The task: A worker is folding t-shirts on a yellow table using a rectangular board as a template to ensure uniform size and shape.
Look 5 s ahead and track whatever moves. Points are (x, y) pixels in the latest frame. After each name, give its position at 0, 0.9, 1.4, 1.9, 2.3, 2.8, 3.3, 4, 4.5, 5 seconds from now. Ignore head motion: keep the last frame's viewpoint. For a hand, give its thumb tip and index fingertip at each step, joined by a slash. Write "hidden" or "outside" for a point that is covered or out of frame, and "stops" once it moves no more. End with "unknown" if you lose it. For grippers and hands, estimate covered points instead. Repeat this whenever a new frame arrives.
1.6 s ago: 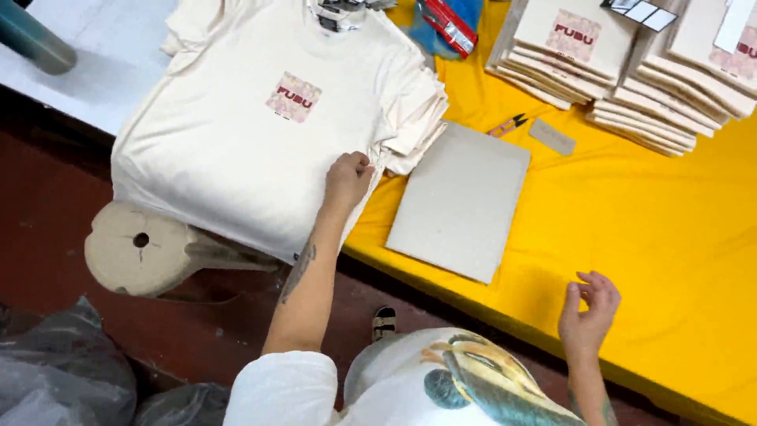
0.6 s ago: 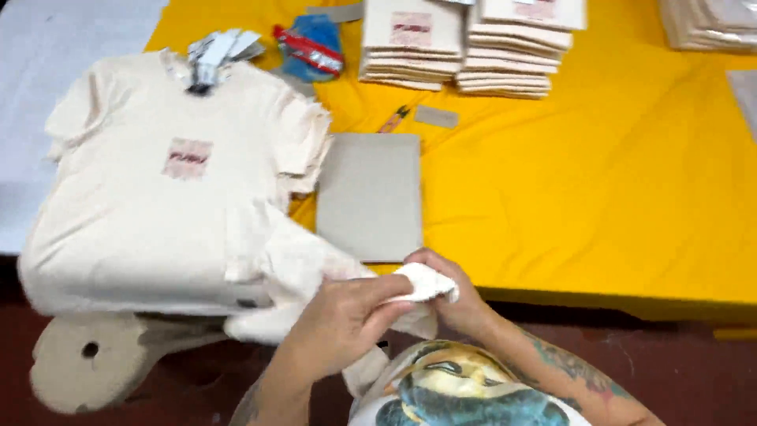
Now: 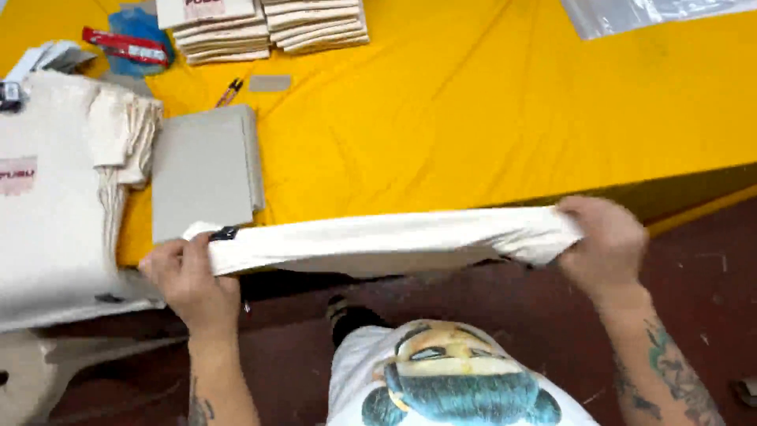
cream FUBU t-shirt: (390, 240) (431, 163) (397, 151) (397, 155) (410, 144) (423, 145) (422, 143) (406, 113) stops
grey rectangular cardboard board: (203, 172) (203, 172) (203, 172) (203, 172) (203, 172) (205, 173) (211, 182) (437, 159) (496, 148) (493, 142)
left hand: (215, 244)/(213, 233) (255, 91)/(258, 85) (311, 84)/(300, 75) (296, 218)/(280, 209) (317, 202)/(302, 189) (255, 164)/(235, 155) (249, 169)/(244, 175) (458, 150)/(462, 135) (510, 101)/(511, 94) (514, 97)/(521, 86)
right hand: (561, 220)/(562, 206) (569, 70)/(572, 69) (527, 43)/(536, 40) (533, 177)/(541, 184) (531, 168)/(543, 155) (482, 157)/(492, 134) (480, 157)/(492, 135) (480, 162)/(479, 159) (583, 167)/(580, 167) (504, 123)/(514, 105)

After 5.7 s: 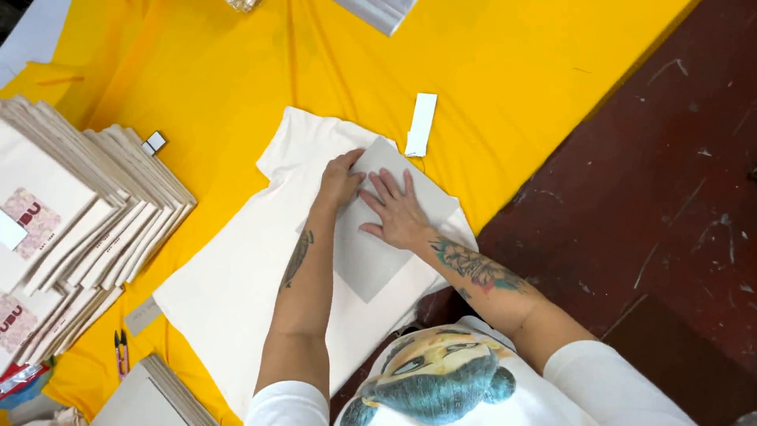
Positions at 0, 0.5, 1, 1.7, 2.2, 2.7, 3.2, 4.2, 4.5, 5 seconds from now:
cream FUBU t-shirt: (278, 243) (278, 243) (273, 243) (315, 297) (334, 285) (343, 285) (344, 281) (341, 291) (340, 299) (321, 287)
grey rectangular cardboard board: (377, 219) (378, 222) (378, 224) (376, 272) stops
left hand: (363, 174)/(362, 150) (364, 172)/(370, 150) (331, 155)/(306, 127) (391, 227)/(391, 221) (227, 274)/(230, 264) (212, 388)/(204, 380) (192, 337)/(186, 337) (421, 308)/(409, 306) (440, 310)/(433, 331) (337, 250)/(370, 224)
right hand: (358, 228)/(359, 193) (358, 231)/(360, 195) (360, 233)/(358, 194) (387, 193)/(386, 170) (381, 209)/(372, 202) (383, 198)/(377, 197) (378, 214)/(373, 197) (393, 243)/(376, 206) (388, 223)/(393, 207) (394, 219)/(398, 209)

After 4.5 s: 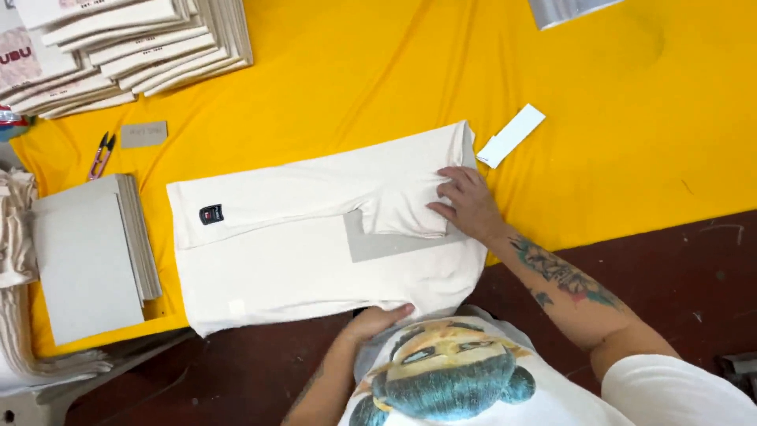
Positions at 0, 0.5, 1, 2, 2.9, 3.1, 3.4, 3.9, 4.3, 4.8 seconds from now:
cream FUBU t-shirt: (331, 237) (328, 221) (330, 216) (295, 226) (305, 225) (305, 224) (319, 222) stops
left hand: (415, 305)/(393, 315) (366, 196)/(409, 193) (224, 291)/(224, 274) (292, 226)/(287, 215) (382, 202)/(386, 177) (393, 209)/(399, 189) (425, 197)/(424, 187) (423, 192)/(421, 189) (399, 203)/(400, 187) (268, 232)/(267, 219)
right hand: (426, 203)/(440, 192) (433, 203)/(443, 196) (439, 194)/(443, 187) (431, 185)/(440, 181) (440, 183)/(442, 180) (443, 180)/(445, 177) (446, 180)/(449, 176) (409, 212)/(411, 207) (398, 224)/(414, 194) (403, 235)/(422, 204)

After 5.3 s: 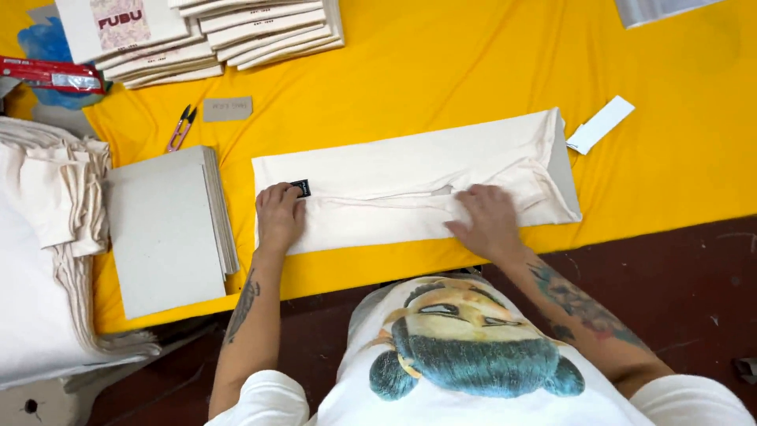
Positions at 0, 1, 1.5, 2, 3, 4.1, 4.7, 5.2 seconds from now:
cream FUBU t-shirt: (414, 189) (430, 181) (504, 167) (532, 164) (533, 165) (538, 140) (453, 185) (450, 187)
left hand: (303, 201)/(300, 192) (303, 183)/(304, 171) (615, 164)/(598, 151) (488, 222)/(481, 207) (500, 218)/(504, 198) (514, 167)/(512, 149) (371, 216)/(368, 198) (388, 197)/(374, 181)
right hand: (452, 220)/(458, 196) (448, 240)/(455, 202) (437, 242)/(445, 214) (596, 204)/(625, 199) (570, 176)/(586, 160) (613, 152)/(594, 144) (549, 187)/(563, 173) (541, 191)/(544, 189)

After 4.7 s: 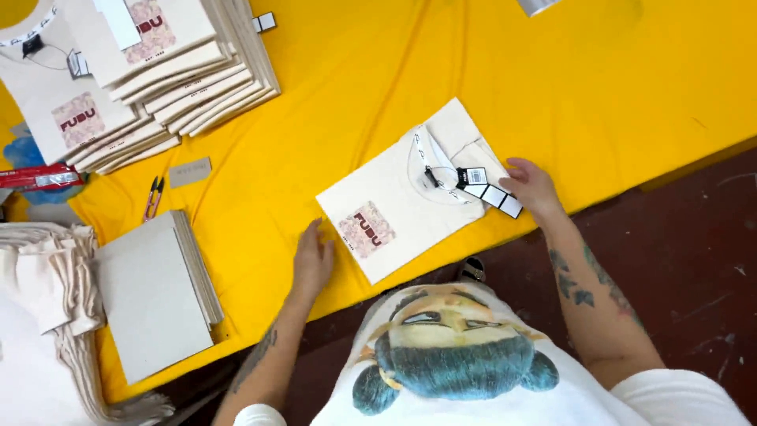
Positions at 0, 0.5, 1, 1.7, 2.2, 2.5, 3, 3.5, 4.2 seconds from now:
cream FUBU t-shirt: (408, 195) (403, 198) (403, 192) (403, 201) (388, 201) (387, 202) (384, 194) (384, 196) (385, 203)
left hand: (333, 241)/(328, 225) (346, 221)/(329, 209) (475, 198)/(486, 194) (433, 166)/(417, 162) (398, 155)/(400, 164) (412, 153)/(409, 159) (445, 198)/(460, 192) (452, 221)/(463, 218) (459, 222)/(465, 220)
right hand: (495, 178)/(508, 161) (490, 183)/(496, 180) (492, 179)/(492, 179) (461, 156)/(465, 142) (429, 170)/(414, 154) (412, 180)/(411, 172) (459, 183)/(451, 180) (451, 203)/(436, 195) (451, 170)/(428, 185)

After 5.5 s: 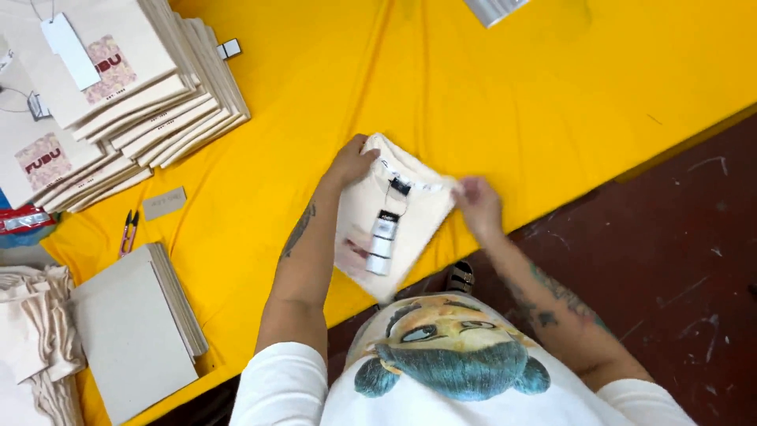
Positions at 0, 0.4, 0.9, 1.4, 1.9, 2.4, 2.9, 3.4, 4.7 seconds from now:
cream FUBU t-shirt: (388, 219) (441, 206) (440, 208) (438, 207) (440, 205) (441, 205) (428, 204) (288, 214) outside
left hand: (376, 152)/(369, 141) (372, 184)/(365, 176) (405, 176)/(400, 172) (365, 175)/(367, 173) (364, 169)/(361, 172) (356, 168)/(353, 169) (386, 211)/(384, 203) (237, 240)/(223, 217) (47, 303)/(33, 297)
right hand: (453, 191)/(460, 183) (397, 223)/(398, 199) (387, 248)/(391, 216) (383, 255)/(391, 209) (377, 246)/(383, 201) (372, 225)/(374, 191) (440, 175)/(451, 162) (330, 192)/(331, 168) (360, 229)/(359, 224)

